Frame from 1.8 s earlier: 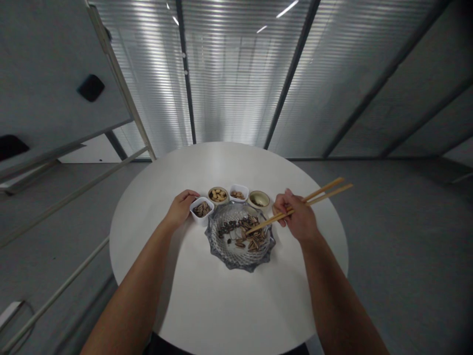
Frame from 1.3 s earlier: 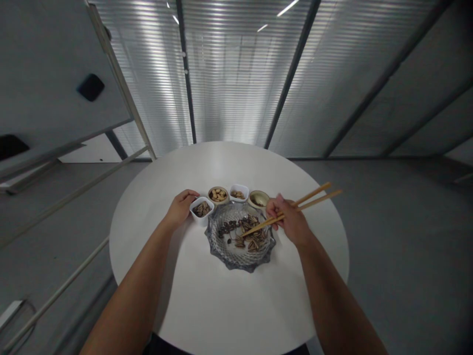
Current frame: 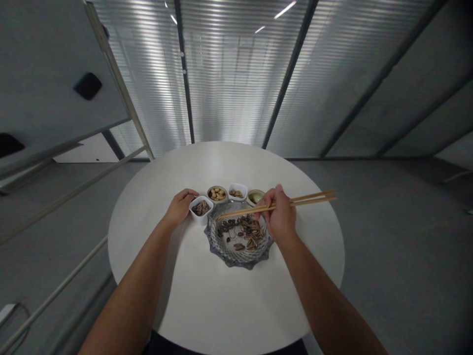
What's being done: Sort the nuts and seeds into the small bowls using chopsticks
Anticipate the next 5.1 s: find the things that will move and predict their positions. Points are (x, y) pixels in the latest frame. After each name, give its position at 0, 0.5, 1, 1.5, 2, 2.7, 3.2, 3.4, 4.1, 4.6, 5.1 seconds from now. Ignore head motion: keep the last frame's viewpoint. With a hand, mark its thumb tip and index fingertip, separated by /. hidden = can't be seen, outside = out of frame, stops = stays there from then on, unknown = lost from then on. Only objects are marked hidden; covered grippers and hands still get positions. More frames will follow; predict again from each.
pair of long wooden chopsticks: (277, 207) (265, 204) (298, 205) (284, 209) (278, 206) (275, 206) (283, 214) (282, 213) (275, 213) stops
right hand: (281, 186)/(268, 206) (259, 185)/(248, 203) (287, 189)/(284, 211) (265, 197)/(268, 215) (281, 186)/(270, 206) (269, 188)/(264, 206) (270, 202)/(272, 221) (268, 204)/(273, 222) (262, 197)/(264, 218) (268, 200)/(270, 220) (262, 201)/(267, 222)

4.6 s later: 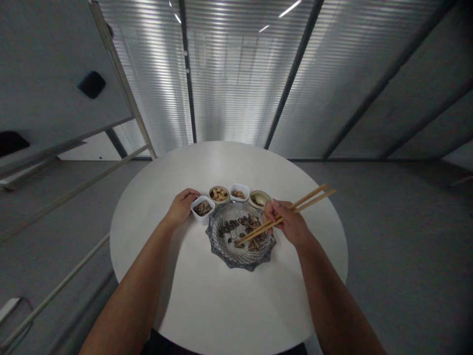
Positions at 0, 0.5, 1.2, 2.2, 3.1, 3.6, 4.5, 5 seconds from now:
pair of long wooden chopsticks: (285, 215) (282, 216) (276, 216) (280, 211) (271, 219) (279, 206) (301, 209) (308, 213)
right hand: (272, 201)/(274, 222) (266, 202)/(271, 223) (267, 198)/(266, 221) (267, 194)/(264, 211) (256, 204)/(259, 224) (281, 188)/(267, 204) (287, 194)/(288, 215) (295, 196)/(301, 220)

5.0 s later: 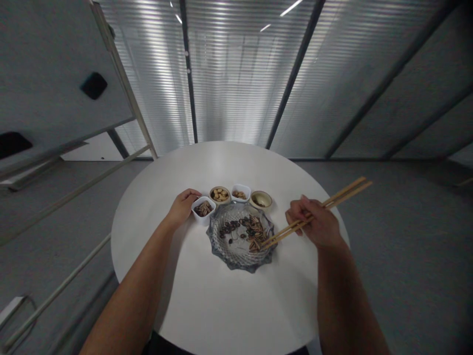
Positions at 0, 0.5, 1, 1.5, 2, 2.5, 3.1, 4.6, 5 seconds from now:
pair of long wooden chopsticks: (314, 214) (301, 212) (296, 218) (309, 213) (294, 217) (279, 219) (285, 222) (272, 216) (296, 213)
right hand: (300, 197)/(306, 222) (277, 201)/(279, 218) (279, 203)/(287, 228) (290, 198)/(293, 223) (275, 205)/(274, 223) (265, 207)/(267, 226) (271, 208)/(267, 228) (258, 200)/(251, 213) (285, 194)/(279, 218)

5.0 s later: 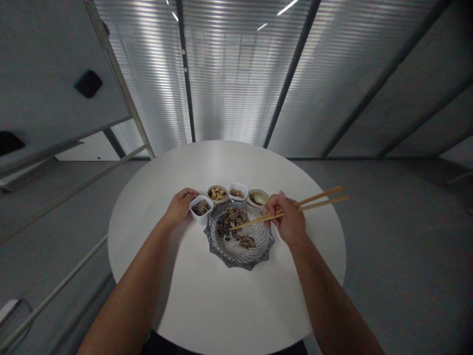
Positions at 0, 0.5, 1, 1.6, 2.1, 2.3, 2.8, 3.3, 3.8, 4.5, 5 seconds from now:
pair of long wooden chopsticks: (288, 210) (281, 214) (283, 213) (278, 210) (277, 206) (264, 207) (283, 213) (272, 214) (273, 212) (294, 212) (279, 215)
right hand: (278, 192)/(273, 215) (264, 199)/(261, 218) (268, 196)/(263, 215) (263, 195)/(261, 214) (276, 188)/(261, 203) (257, 189)/(246, 204) (267, 197)/(261, 213) (260, 199)/(251, 214) (272, 193)/(252, 209) (276, 196)/(269, 214) (263, 200)/(256, 217)

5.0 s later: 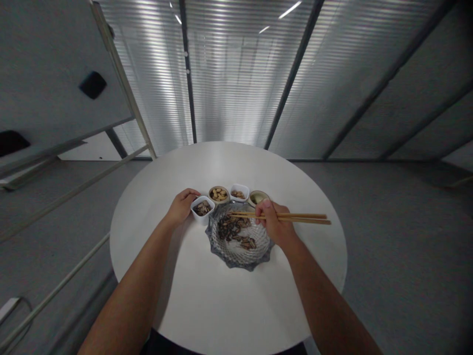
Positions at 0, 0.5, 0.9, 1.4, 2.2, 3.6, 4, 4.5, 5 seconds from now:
pair of long wooden chopsticks: (279, 216) (274, 219) (275, 211) (291, 213) (285, 219) (276, 214) (290, 212) (276, 216) (278, 211)
right hand: (264, 201)/(257, 218) (258, 205)/(253, 220) (276, 193)/(257, 208) (277, 195)/(266, 210) (264, 205)/(262, 223) (269, 195)/(257, 211) (273, 197)/(268, 215) (262, 200)/(255, 219) (279, 192)/(261, 209)

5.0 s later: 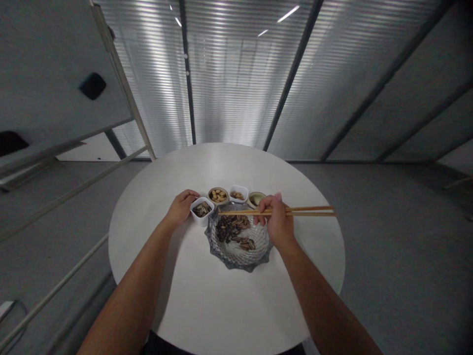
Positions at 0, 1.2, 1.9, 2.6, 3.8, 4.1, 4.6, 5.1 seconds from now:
pair of long wooden chopsticks: (277, 212) (284, 217) (277, 218) (267, 220) (272, 219) (281, 216) (278, 217) (286, 219)
right hand: (278, 193)/(260, 210) (266, 201)/(261, 218) (262, 203)/(255, 219) (255, 203)/(245, 217) (257, 204)/(253, 219) (274, 197)/(261, 211) (265, 200)/(258, 215) (266, 210)/(269, 229)

